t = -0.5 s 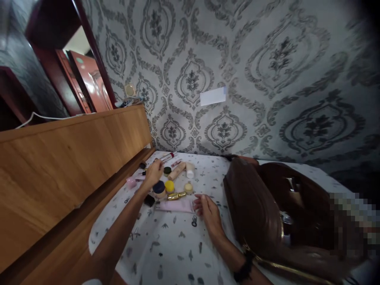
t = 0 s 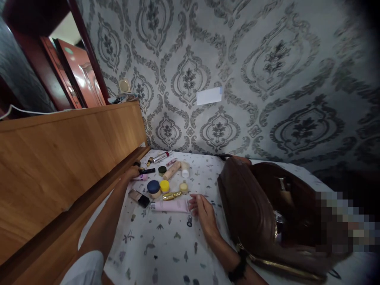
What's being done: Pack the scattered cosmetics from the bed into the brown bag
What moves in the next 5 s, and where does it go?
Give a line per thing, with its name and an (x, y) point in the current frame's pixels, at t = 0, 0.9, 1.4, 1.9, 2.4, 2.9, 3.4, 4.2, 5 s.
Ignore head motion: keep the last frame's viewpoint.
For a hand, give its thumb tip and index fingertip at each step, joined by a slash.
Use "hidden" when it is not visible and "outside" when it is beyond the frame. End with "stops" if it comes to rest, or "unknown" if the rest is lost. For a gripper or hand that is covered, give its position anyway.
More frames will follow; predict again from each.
black cosmetic tube with silver cap: (147, 171) (170, 181) (182, 195) (181, 194) stops
left hand: (143, 173)/(141, 171) (162, 178)/(162, 176) (171, 184)/(172, 187) (167, 183)/(168, 185) (165, 181)/(165, 184) stops
right hand: (197, 193)/(190, 197) (196, 193)/(193, 192) (195, 193)/(191, 194) (195, 193)/(192, 198) (194, 194)/(189, 200) (193, 194)/(189, 195) (191, 196)/(190, 192) (190, 199)/(192, 189) (192, 200)/(192, 190)

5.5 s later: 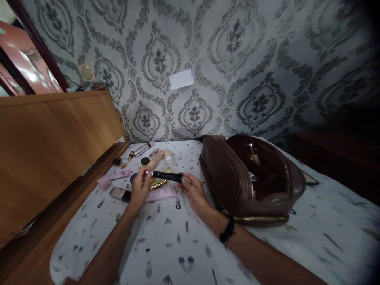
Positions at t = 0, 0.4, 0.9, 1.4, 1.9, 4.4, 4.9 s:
black cosmetic tube with silver cap: (166, 176) (166, 176) (167, 178) (168, 171) (192, 158) hidden hidden
left hand: (151, 173)/(151, 172) (153, 174)/(152, 172) (155, 174)/(151, 174) (158, 171)/(152, 167) (180, 153)/(171, 154) (252, 153)/(259, 146) (244, 149)/(260, 146)
right hand: (180, 178)/(180, 174) (183, 178)/(183, 175) (186, 175)/(183, 175) (188, 172)/(184, 177) (180, 175)/(177, 180) unknown

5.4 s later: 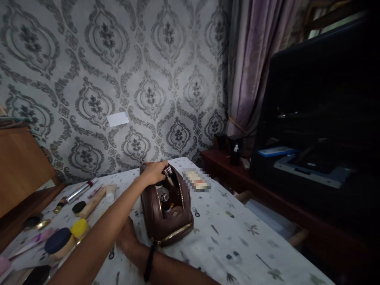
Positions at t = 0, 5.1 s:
left hand: (162, 176)/(169, 170) (171, 168)/(173, 170)

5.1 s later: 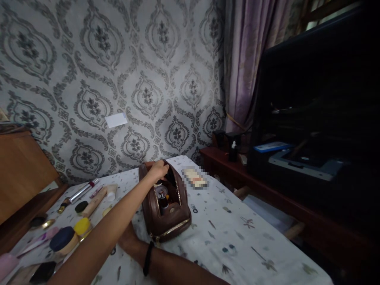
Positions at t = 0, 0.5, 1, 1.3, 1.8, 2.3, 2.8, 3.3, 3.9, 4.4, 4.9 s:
left hand: (169, 166)/(171, 168) (168, 167)/(170, 169) (157, 160)/(157, 157) (118, 196)/(121, 189) (91, 230)/(97, 230) (90, 231)/(96, 229) (88, 229)/(95, 228) (86, 229)/(94, 226) (80, 208)/(83, 207) (92, 206)/(89, 209) (90, 208)/(85, 212)

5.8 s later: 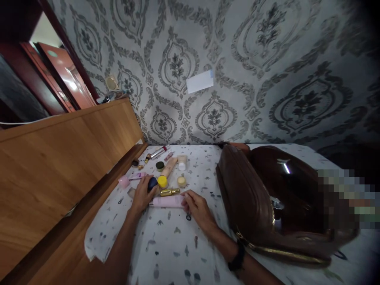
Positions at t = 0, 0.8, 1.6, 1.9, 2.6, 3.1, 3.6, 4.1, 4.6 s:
beige jar with navy lid: (153, 186) (176, 194) (180, 195) (181, 198) (178, 198) (179, 195) (182, 193) (183, 192) (187, 186)
left hand: (156, 186)/(155, 177) (173, 197)/(169, 181) (180, 207)/(172, 186) (174, 203)/(172, 189) (179, 200)/(175, 187) (183, 198)/(179, 183) (186, 195)/(183, 180) (187, 195)/(184, 180) (190, 185)/(189, 175)
right hand: (185, 194)/(181, 198) (184, 190)/(178, 193) (180, 197)/(181, 191) (174, 206)/(175, 190) (173, 214)/(178, 189) (176, 209)/(182, 188) (179, 203)/(185, 185) (181, 204)/(186, 185) (183, 197)/(193, 183)

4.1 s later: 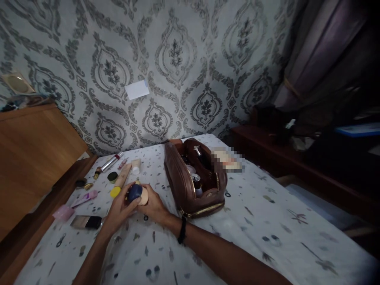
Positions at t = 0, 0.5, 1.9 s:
beige jar with navy lid: (138, 195) (140, 188) (136, 187)
left hand: (138, 196)/(136, 183) (139, 185)/(139, 176) (130, 186)/(134, 177)
right hand: (135, 208)/(138, 187) (136, 199)/(144, 183) (134, 198)/(140, 188)

